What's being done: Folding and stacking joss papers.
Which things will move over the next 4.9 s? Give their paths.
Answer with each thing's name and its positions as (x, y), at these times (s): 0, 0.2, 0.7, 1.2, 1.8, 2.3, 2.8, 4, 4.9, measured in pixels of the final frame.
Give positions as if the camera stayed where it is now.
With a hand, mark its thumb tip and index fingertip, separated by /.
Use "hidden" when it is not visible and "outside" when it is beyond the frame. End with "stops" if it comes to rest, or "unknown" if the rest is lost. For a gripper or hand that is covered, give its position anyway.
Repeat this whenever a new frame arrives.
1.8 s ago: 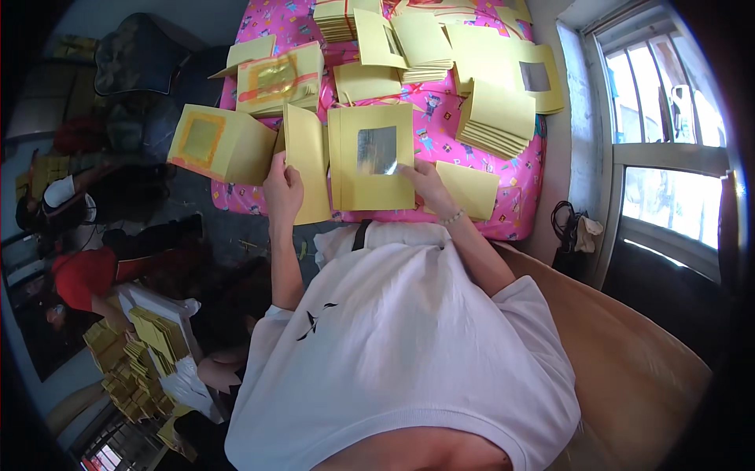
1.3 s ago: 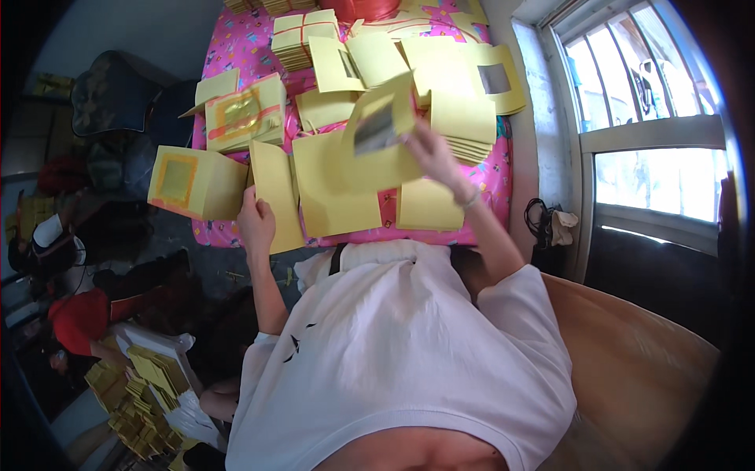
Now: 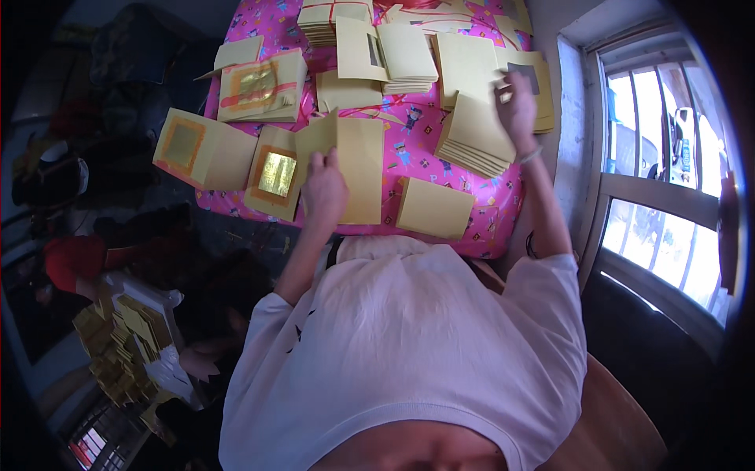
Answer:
bunch of yellow silver-foil joss papers: (316, 151) (328, 169) (338, 170) (355, 169) (356, 173) (347, 173) (287, 204) (313, 184) (305, 193)
left hand: (334, 174)/(331, 150) (357, 176)/(353, 155) (301, 157)/(286, 151) (327, 169)/(321, 146) (330, 179)/(322, 156) (327, 179)/(310, 154) (292, 179)/(294, 164) (290, 184)/(307, 173) (255, 194)/(270, 183)
right hand: (495, 88)/(500, 73) (389, 156)/(390, 148) (370, 171)/(375, 165) (384, 178)/(391, 173) (382, 178)/(393, 168) (376, 181)/(377, 159) (337, 234)/(319, 222) (334, 207)/(337, 178) (359, 195)/(349, 194)

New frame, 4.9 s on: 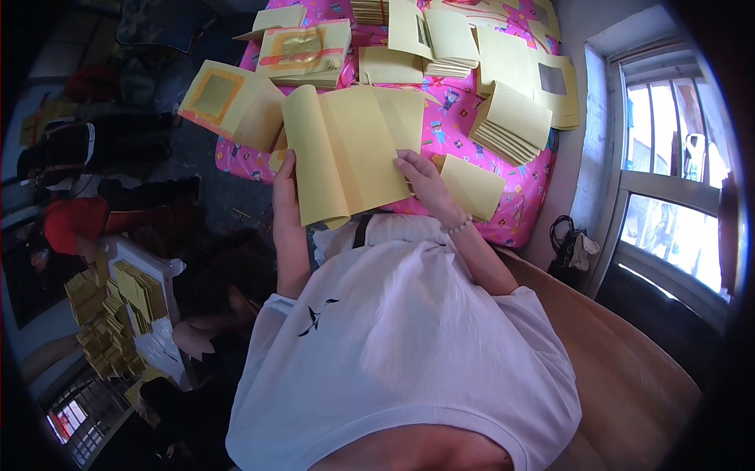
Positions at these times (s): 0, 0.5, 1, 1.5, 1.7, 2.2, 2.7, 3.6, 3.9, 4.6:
bunch of yellow silver-foil joss papers: (342, 153) (335, 151) (362, 143) (371, 142) (367, 143) (350, 136) (359, 138) (368, 150) (369, 149) (381, 114)
joss paper sheet with silver square and orange stripe: hidden hidden hidden hidden hidden (403, 141) (411, 142) (384, 154) stops
left hand: (288, 148)/(305, 141) (289, 170)/(301, 160) (327, 131)/(337, 136) (344, 140)/(336, 118) (339, 141)/(330, 120) (321, 141)/(320, 127) (329, 141)/(332, 128) (344, 156)/(340, 139) (342, 158)/(341, 142) (360, 134)/(346, 102)
right hand: (397, 161)/(386, 160) (393, 136)/(379, 135) (419, 160)/(422, 144) (410, 173)/(411, 142) (411, 192)/(410, 150) (409, 197)/(408, 162) (413, 183)/(414, 174) (407, 181)/(411, 173) (424, 175)/(431, 150) (421, 123)/(415, 105)

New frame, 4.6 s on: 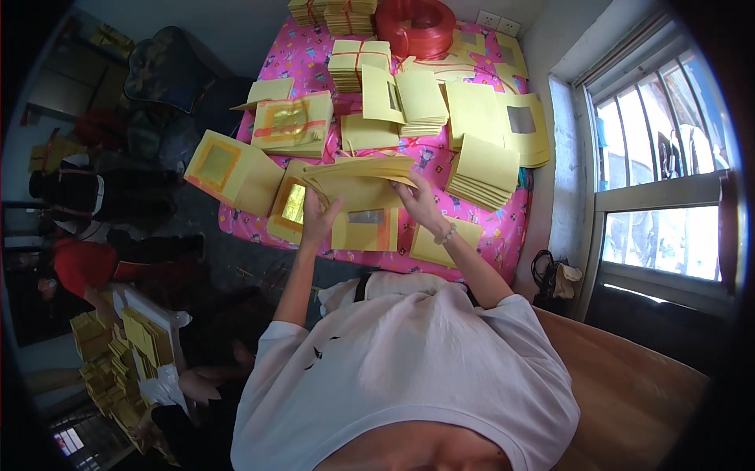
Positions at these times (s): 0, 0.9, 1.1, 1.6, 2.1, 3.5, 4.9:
bunch of yellow silver-foil joss papers: (359, 181) (361, 185) (362, 185) (362, 187) (363, 203) (368, 201) (360, 170)
left hand: (341, 201)/(327, 172) (348, 200)/(339, 184) (347, 200)/(339, 185) (344, 199)/(340, 186) (341, 210)/(341, 200) (343, 217)/(336, 212) (346, 192)/(333, 172)
right hand: (394, 186)/(387, 170) (383, 196)/(394, 177) (385, 197)/(395, 177) (388, 197)/(397, 174) (403, 203)/(392, 198) (392, 214)/(402, 214) (381, 190)/(400, 163)

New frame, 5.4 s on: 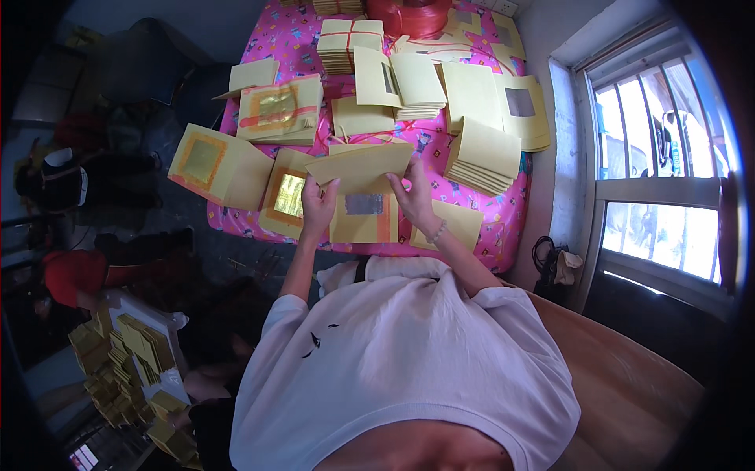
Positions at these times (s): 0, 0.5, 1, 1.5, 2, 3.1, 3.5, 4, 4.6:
bunch of yellow silver-foil joss papers: (360, 166) (360, 173) (356, 178) (361, 164) (364, 164) (368, 168) (363, 173) (364, 174) (374, 155)
left hand: (337, 181)/(331, 166) (338, 183)/(332, 168) (328, 173)/(326, 167) (334, 166)/(332, 158) (337, 164)/(335, 155) (331, 182)/(330, 167) (329, 177)/(318, 169) (324, 176)/(316, 171) (356, 167)/(354, 139)
right hand: (389, 175)/(400, 159) (389, 177)/(398, 166) (393, 170)/(394, 161) (394, 167)/(401, 166) (398, 167)/(400, 155) (406, 162)/(406, 156) (406, 166)/(410, 154) (403, 170)/(406, 159) (401, 159)/(400, 149)

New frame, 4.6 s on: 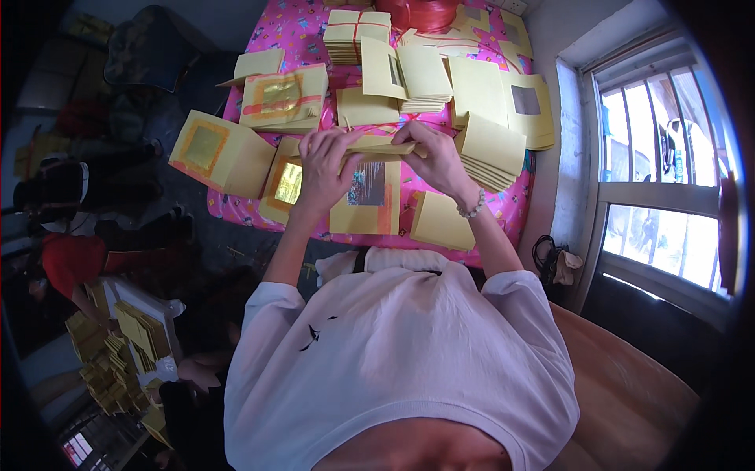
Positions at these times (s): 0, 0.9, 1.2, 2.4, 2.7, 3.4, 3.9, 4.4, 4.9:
bunch of yellow silver-foil joss papers: (377, 146) (370, 139) (368, 140) (366, 214) (366, 181) stops
left hand: (359, 157)/(358, 129) (337, 143)/(337, 126) (335, 148)/(336, 134) (340, 217)/(343, 204) (342, 202)/(336, 193) (345, 198)/(333, 189) (343, 195)/(329, 184) (343, 195)/(328, 184) (344, 193)/(342, 188)
right hand: (404, 150)/(404, 141) (411, 148)/(411, 133) (404, 150)/(404, 140) (402, 213)/(395, 205) (397, 209)/(395, 202) (395, 195)/(403, 195) (394, 193)/(404, 195) stops

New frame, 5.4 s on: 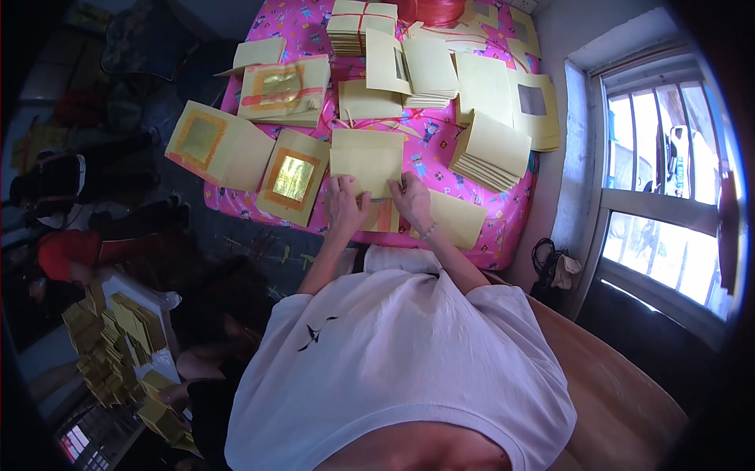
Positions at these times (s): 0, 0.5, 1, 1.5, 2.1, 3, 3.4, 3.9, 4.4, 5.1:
bunch of yellow silver-foil joss papers: (367, 172) (367, 175) (371, 173) (370, 174) (370, 173) (372, 175) (371, 174) (369, 164) (425, 186) (443, 214)
left hand: (367, 194)/(351, 179) (367, 195)/(350, 180) (372, 196)/(354, 180) (371, 194)/(353, 179) (363, 196)/(348, 180) (349, 199)/(346, 183) (344, 199)/(343, 180) (338, 182)/(331, 181) (384, 194)/(382, 175) (415, 215)/(410, 205)
right hand: (391, 182)/(403, 184) (397, 178)/(406, 176) (384, 196)/(392, 195) (393, 195)/(399, 192) (379, 197)/(386, 189) (364, 199)/(385, 185) (364, 201)/(386, 184) (367, 201)/(379, 184) (459, 206)/(467, 193) (466, 228)/(472, 222)

